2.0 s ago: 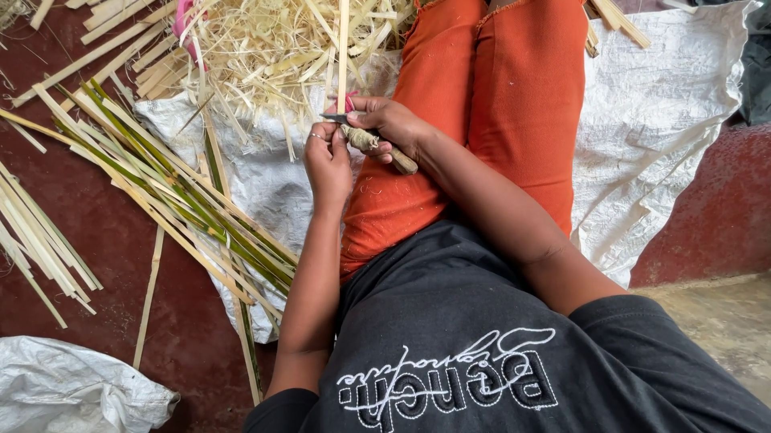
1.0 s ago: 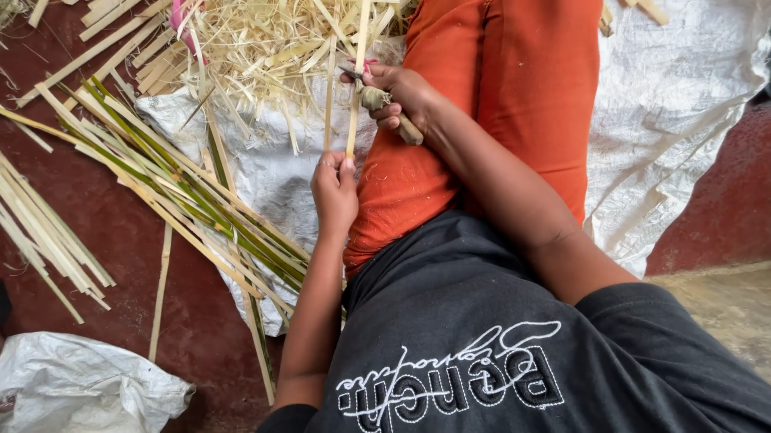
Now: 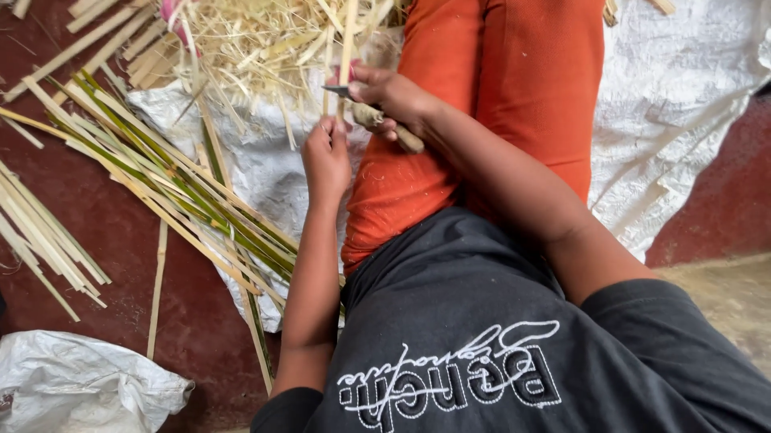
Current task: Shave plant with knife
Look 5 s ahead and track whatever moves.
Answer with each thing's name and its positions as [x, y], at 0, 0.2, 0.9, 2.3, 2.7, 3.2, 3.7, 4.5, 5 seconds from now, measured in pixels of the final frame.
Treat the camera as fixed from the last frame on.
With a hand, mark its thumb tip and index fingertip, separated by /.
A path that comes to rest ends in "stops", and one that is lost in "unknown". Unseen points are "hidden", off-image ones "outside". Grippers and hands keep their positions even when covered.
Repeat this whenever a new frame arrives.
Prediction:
small knife with wooden handle: [372, 114] [377, 105] [396, 56] [385, 116] [367, 103] [355, 90] [373, 108] [378, 101] [371, 112]
long pale bamboo strip: [346, 63] [349, 71] [300, 106] [318, 97] [313, 100] [269, 105] [318, 105] [341, 67] [343, 64]
left hand: [338, 125]/[349, 132] [340, 133]/[350, 142] [310, 135]/[319, 135] [348, 82]/[347, 79] [336, 81]/[332, 82] [260, 70]/[289, 79] [323, 97]/[329, 111] [335, 103]/[347, 106] [333, 107]/[344, 110]
right hand: [354, 94]/[330, 81] [355, 78]/[336, 82] [387, 4]/[358, 9] [360, 107]/[331, 72] [344, 108]/[335, 62] [349, 95]/[333, 65] [356, 102]/[335, 64] [359, 86]/[331, 64] [351, 97]/[325, 85]

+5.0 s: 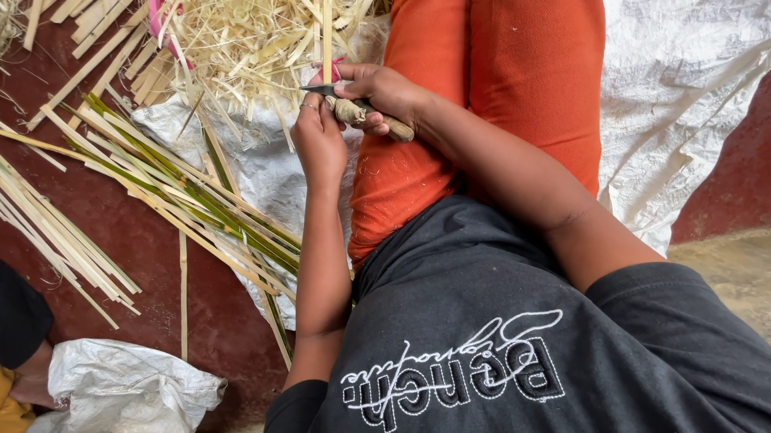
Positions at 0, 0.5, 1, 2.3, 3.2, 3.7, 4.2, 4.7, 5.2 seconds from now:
small knife with wooden handle: [359, 106] [358, 100] [358, 94] [384, 43] [381, 90] [368, 108] [370, 109] [371, 91] [371, 101]
long pale bamboo strip: [328, 60] [329, 88] [326, 96] [289, 89] [344, 60] [337, 53] [329, 69] [333, 91] [329, 92]
left hand: [322, 105]/[334, 107] [327, 140]/[339, 142] [326, 154]/[337, 156] [293, 98]/[315, 105] [346, 113]/[352, 117] [338, 108]/[339, 86] [333, 135]/[341, 141] [341, 157]/[351, 160] [331, 151]/[341, 153]
right hand: [338, 93]/[310, 84] [336, 86]/[315, 79] [338, 79]/[316, 71] [368, 31]/outside [361, 70]/[335, 61] [346, 98]/[321, 85] [351, 98]/[325, 76] [352, 71]/[330, 59] [355, 82]/[331, 68]

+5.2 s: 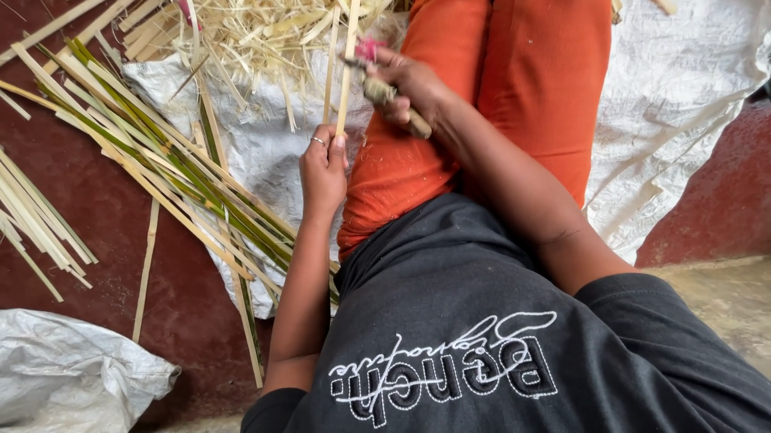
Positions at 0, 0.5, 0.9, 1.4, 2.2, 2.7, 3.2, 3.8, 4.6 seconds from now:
small knife with wooden handle: [385, 94] [408, 59] [379, 106] [383, 113] [364, 121] [385, 96] [392, 84] [386, 95] [375, 87]
long pale bamboo strip: [346, 78] [259, 142] [315, 82] [291, 100] [285, 87] [309, 62] [342, 9] [359, 35] [345, 61]
left hand: [340, 137]/[348, 140] [276, 164]/[277, 175] [382, 119]/[349, 86] [330, 89]/[354, 107] [353, 112]/[353, 103] [340, 78]/[345, 61] [339, 43]/[348, 65] [343, 113]/[353, 127] [330, 122]/[347, 127]
right hand: [373, 73]/[352, 55] [393, 38]/outside [384, 123]/[382, 51] [388, 119]/[382, 71] [387, 125]/[390, 124] [391, 104]/[369, 60] [386, 76]/[356, 20] [372, 55]/[353, 43] [359, 61]/[336, 41]

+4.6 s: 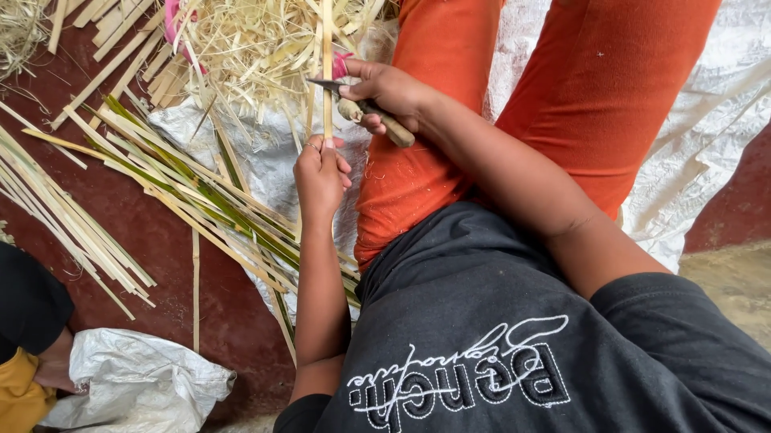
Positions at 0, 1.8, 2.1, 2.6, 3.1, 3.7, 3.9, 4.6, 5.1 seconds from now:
small knife with wooden handle: [364, 107] [370, 1] outside [302, 33] [320, 40] [324, 30] [337, 51] [333, 50] [328, 12]
long pale bamboo strip: [328, 90] [252, 13] stops
flat gray sharpening stone: hidden outside outside [262, 17] [300, 40] [305, 46] [302, 40] [298, 37] [309, 42]
left hand: [327, 146]/[344, 148] outside outside [215, 18]/outside [275, 38]/outside [286, 43]/[293, 0] [280, 39]/outside [271, 32]/outside [286, 31]/outside
right hand: [345, 85]/[320, 70] [356, 22]/outside [336, 16]/outside [324, 60]/[320, 32] [334, 71]/[336, 58] [347, 66]/[340, 39] [351, 67]/[334, 40] [349, 73]/[332, 44] [361, 54]/[329, 11]

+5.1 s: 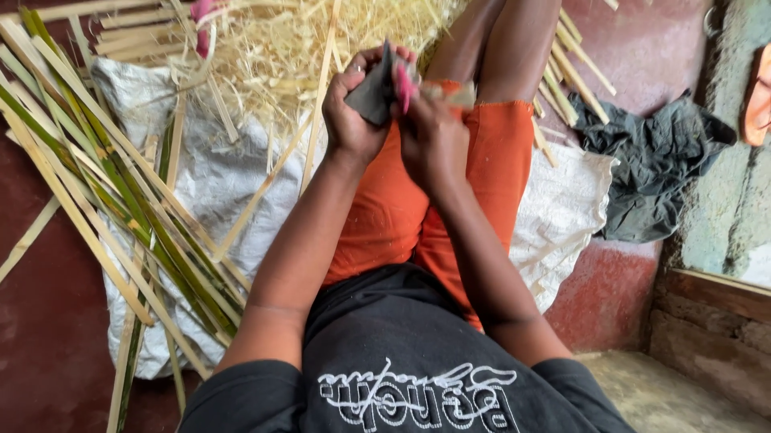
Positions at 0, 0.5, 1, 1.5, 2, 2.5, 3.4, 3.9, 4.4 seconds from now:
small knife with wooden handle: [390, 82] [388, 76] [390, 90] [373, 109] [357, 112] [369, 102] [375, 106] [371, 123] [428, 109]
flat gray sharpening stone: [371, 93] [368, 92] [368, 90] [357, 79] [345, 73] [350, 86] [359, 84] [353, 83] [389, 127]
left hand: [358, 76]/[383, 52] [353, 72]/[378, 49] [352, 74]/[377, 47] [337, 73]/[363, 45] [325, 63]/[354, 34] [329, 69]/[352, 45] [344, 73]/[372, 46] [338, 72]/[366, 45] [371, 101]/[393, 79]
right hand: [396, 120]/[394, 81] [394, 111]/[391, 76] [391, 113]/[393, 90] [385, 123]/[380, 99] [377, 129]/[366, 94] [372, 127]/[375, 110] [391, 125]/[385, 91] [388, 139]/[391, 127] [436, 117]/[428, 80]

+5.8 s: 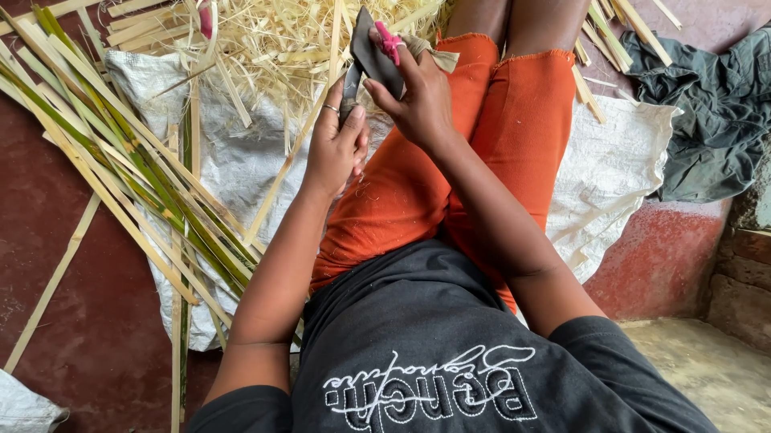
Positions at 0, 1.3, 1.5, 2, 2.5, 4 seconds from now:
small knife with wooden handle: [351, 96] [363, 116] [365, 111] [367, 111] [365, 112] [346, 101]
flat gray sharpening stone: [376, 58] [367, 63] [370, 56] [369, 53] [364, 50] [341, 44]
left hand: [358, 109]/[344, 73] [340, 88]/[384, 89] [342, 85]/[384, 68] [343, 84]/[383, 87] [342, 83]/[379, 90] [319, 64]/[372, 69]
right hand: [366, 79]/[381, 36] [378, 76]/[391, 41] [375, 78]/[393, 37] [380, 66]/[397, 36] [372, 69]/[389, 28] [357, 46]/[367, 13]

